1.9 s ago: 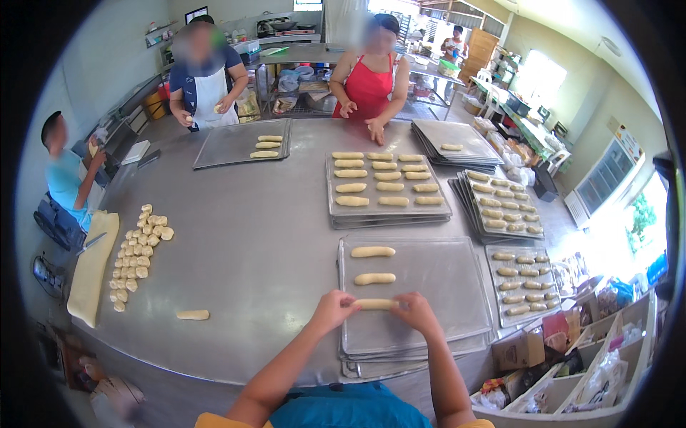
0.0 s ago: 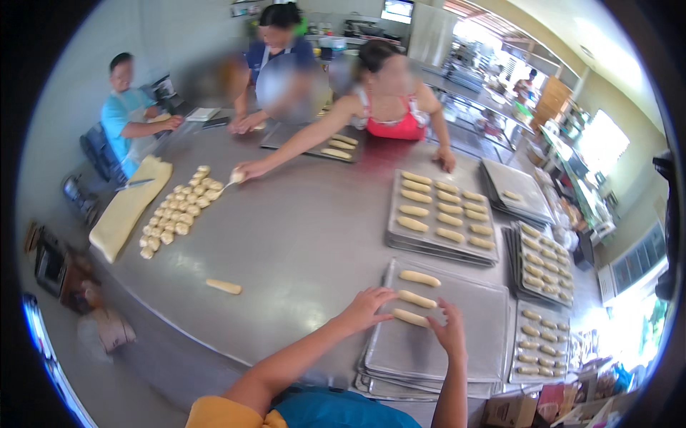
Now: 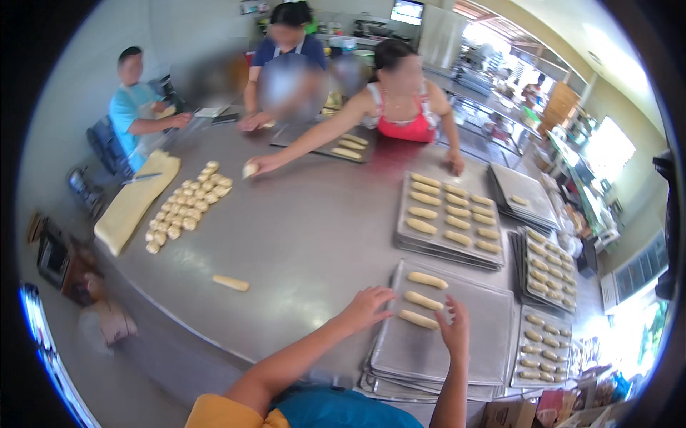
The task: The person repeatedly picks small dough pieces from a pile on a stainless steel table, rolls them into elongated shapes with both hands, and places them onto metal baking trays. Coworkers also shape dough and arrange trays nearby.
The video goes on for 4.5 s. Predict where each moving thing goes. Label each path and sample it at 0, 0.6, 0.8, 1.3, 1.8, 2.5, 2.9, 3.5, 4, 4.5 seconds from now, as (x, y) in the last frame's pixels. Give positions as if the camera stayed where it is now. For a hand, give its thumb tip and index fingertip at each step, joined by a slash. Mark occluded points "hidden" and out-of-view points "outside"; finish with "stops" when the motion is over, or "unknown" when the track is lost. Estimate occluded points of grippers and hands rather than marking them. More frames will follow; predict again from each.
rolled dough log: (230, 282) (235, 277) (242, 255) (228, 293) (224, 292) (406, 329) (414, 335) stops
left hand: (390, 315)/(393, 299) (188, 340)/(189, 333) (172, 344)/(172, 338) (208, 306)/(210, 297) (225, 292)/(229, 284) (389, 326)/(391, 320) (390, 336)/(396, 325) (257, 323)/(256, 312) (171, 300)/(170, 293) (153, 281)/(153, 274)
right hand: (435, 313)/(439, 303) (232, 277)/(242, 261) (241, 232)/(254, 218) (215, 315)/(227, 303) (263, 333)/(264, 327) (431, 333)/(431, 329) (438, 338)/(444, 331) (293, 301)/(290, 290) (201, 245)/(201, 237) (165, 257)/(160, 246)

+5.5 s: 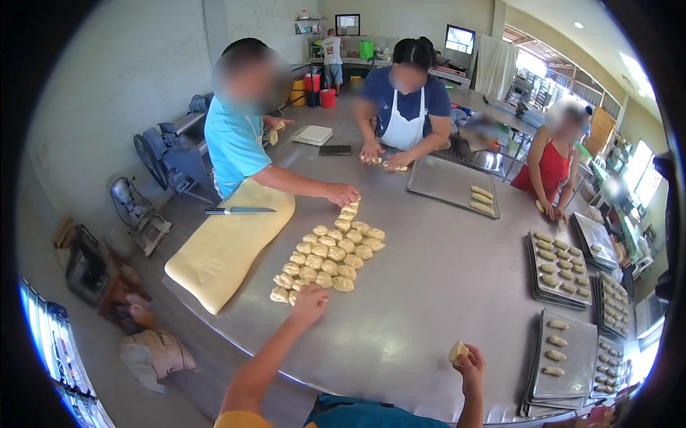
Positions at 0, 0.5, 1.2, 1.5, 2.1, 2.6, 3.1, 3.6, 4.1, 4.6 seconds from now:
small dough piece: (459, 352) (460, 339) (459, 326) (460, 342) (460, 342) (460, 343) (461, 343) (451, 346) (454, 360) (462, 345)
small dough piece: (318, 292) (418, 338) (433, 322) (425, 338) (425, 338) (421, 342) (423, 343) (411, 343) (407, 352) (422, 344)
left hand: (324, 302)/(329, 296) (413, 329)/(413, 323) (440, 318)/(438, 299) (439, 301)/(429, 285) (442, 304)/(429, 279) (436, 310)/(425, 287) (438, 316)/(430, 291) (429, 320)/(422, 303) (426, 342)/(416, 340) (437, 311)/(432, 302)
right hand: (461, 355)/(463, 345) (458, 342)/(461, 330) (448, 308)/(453, 299) (452, 305)/(454, 295) (460, 306)/(472, 292) (451, 313)/(462, 299) (446, 313)/(462, 295) (437, 321)/(445, 306) (438, 348)/(444, 340) (456, 310)/(461, 306)

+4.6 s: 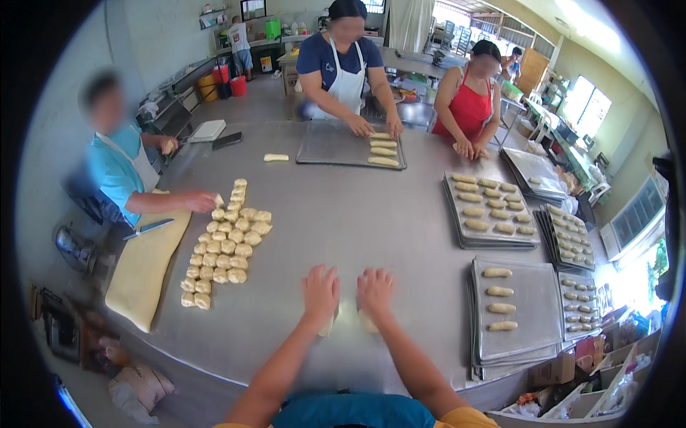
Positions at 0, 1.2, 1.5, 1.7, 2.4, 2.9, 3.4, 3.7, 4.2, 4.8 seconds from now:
small dough piece: (370, 318) (370, 282) (373, 306) (373, 332) (368, 282) (374, 332) (369, 285) (370, 286) (372, 328) (369, 327)
small dough piece: (325, 323) (320, 286) (315, 306) (314, 337) (318, 286) (310, 341) (311, 297) stops
left hand: (338, 284)/(333, 275) (329, 254)/(317, 235) (334, 296)/(326, 276) (334, 350)/(332, 332) (327, 254)/(316, 235) (327, 359)/(323, 338) (327, 268)/(316, 250) (323, 267)/(318, 248) (352, 351)/(355, 336) (372, 336)/(369, 312)
right hand: (361, 278)/(367, 273) (352, 255)/(369, 237) (348, 307)/(364, 285) (352, 354)/(361, 329) (347, 255)/(362, 236) (353, 356)/(359, 332) (348, 264)/(361, 244) (345, 273)/(358, 253) (356, 354)/(360, 333) (358, 338)/(368, 317)

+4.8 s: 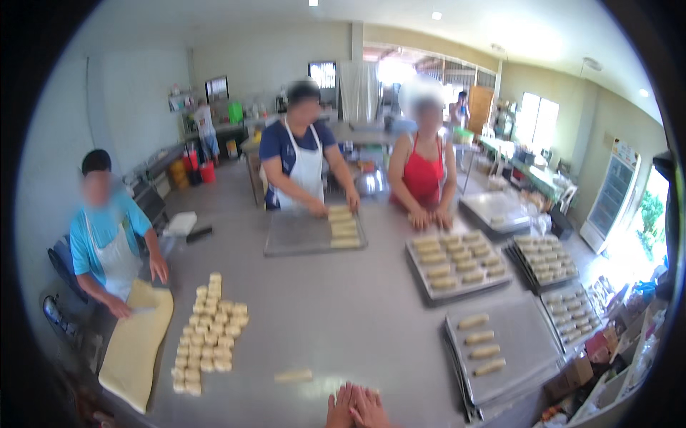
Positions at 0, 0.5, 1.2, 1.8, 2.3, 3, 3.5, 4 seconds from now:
small dough piece: (356, 398) (351, 358) (359, 403) (421, 406) (488, 382) stops
small dough piece: (293, 376) (293, 376) (293, 376) (293, 376) (293, 376) (293, 376) (293, 376) (288, 350)
left hand: (361, 406)/(354, 384) (350, 335)/(341, 320) (344, 426)/(343, 412) (429, 392)/(431, 381) (475, 381)/(466, 384) (475, 395)/(478, 390) outside/(352, 424) outside
right hand: (347, 409)/(353, 389) (348, 334)/(357, 318) outside/(372, 420) (440, 403)/(434, 392) (506, 374)/(510, 369) (503, 373)/(502, 367) (349, 384)/(345, 375) (278, 339)/(287, 320)

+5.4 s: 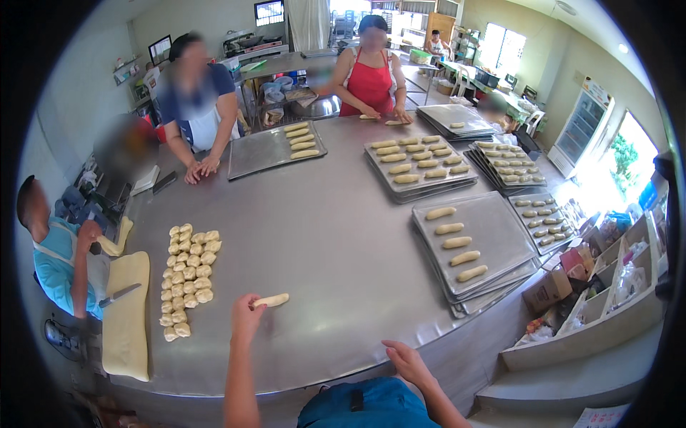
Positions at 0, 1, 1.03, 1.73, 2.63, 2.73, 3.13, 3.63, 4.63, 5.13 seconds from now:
small dough piece: (271, 302) (485, 230) (483, 224) (469, 206) stops
small dough piece: (182, 330) (182, 330) (182, 330) (182, 330) (182, 330) (182, 330) (180, 329) (191, 349) (327, 294) (353, 289)
small dough piece: hidden hidden hidden hidden hidden hidden hidden (161, 337) (192, 328) (210, 336)
left hand: (266, 307)/(261, 299) (472, 238)/(468, 232) (470, 229)/(467, 224) (438, 236)/(436, 223) (255, 382)/(247, 376) (234, 391)/(228, 386) (209, 395)/(203, 390) (177, 345)/(187, 329) (190, 325)/(179, 335) (216, 338)/(206, 336)
right hand: (387, 350)/(385, 341) (497, 231)/(493, 229) (495, 222)/(492, 221) (492, 221)/(490, 217) (216, 343)/(209, 338) (188, 343)/(180, 335) (185, 336)/(177, 333) (201, 349)/(187, 327) (326, 296)/(321, 279) (353, 293)/(353, 280)

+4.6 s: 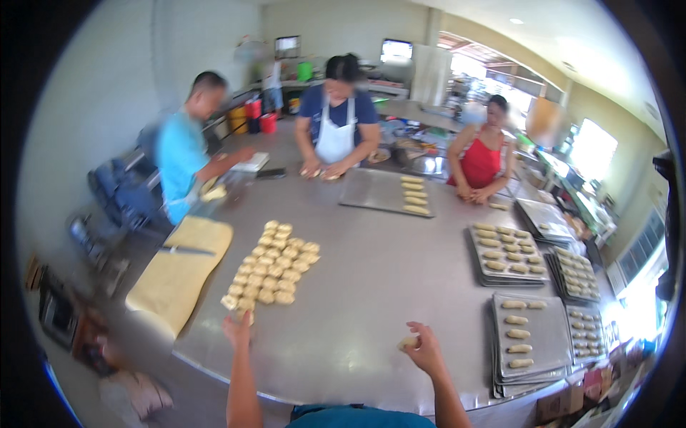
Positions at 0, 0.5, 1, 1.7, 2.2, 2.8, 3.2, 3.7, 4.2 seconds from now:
small dough piece: (409, 342) (425, 345) (405, 335) (403, 340) stops
small dough piece: (245, 316) (269, 334) (376, 327) (378, 333) (373, 337) (374, 339) (372, 337) (373, 339) (367, 339)
left hand: (246, 313)/(228, 316) (276, 339)/(266, 332) (382, 330)/(376, 321) (391, 307)/(389, 289) (391, 328)/(389, 310) (388, 301)/(384, 285) (388, 327)/(384, 308) (386, 303)/(380, 286) (385, 327)/(380, 322)
right hand: (407, 344)/(409, 328) (424, 349)/(428, 338) (401, 336)/(402, 324) (395, 312)/(401, 298) (386, 330)/(395, 310) (390, 307)/(400, 292) (392, 326)/(402, 310) (393, 307)/(402, 293) (397, 330)/(398, 328)

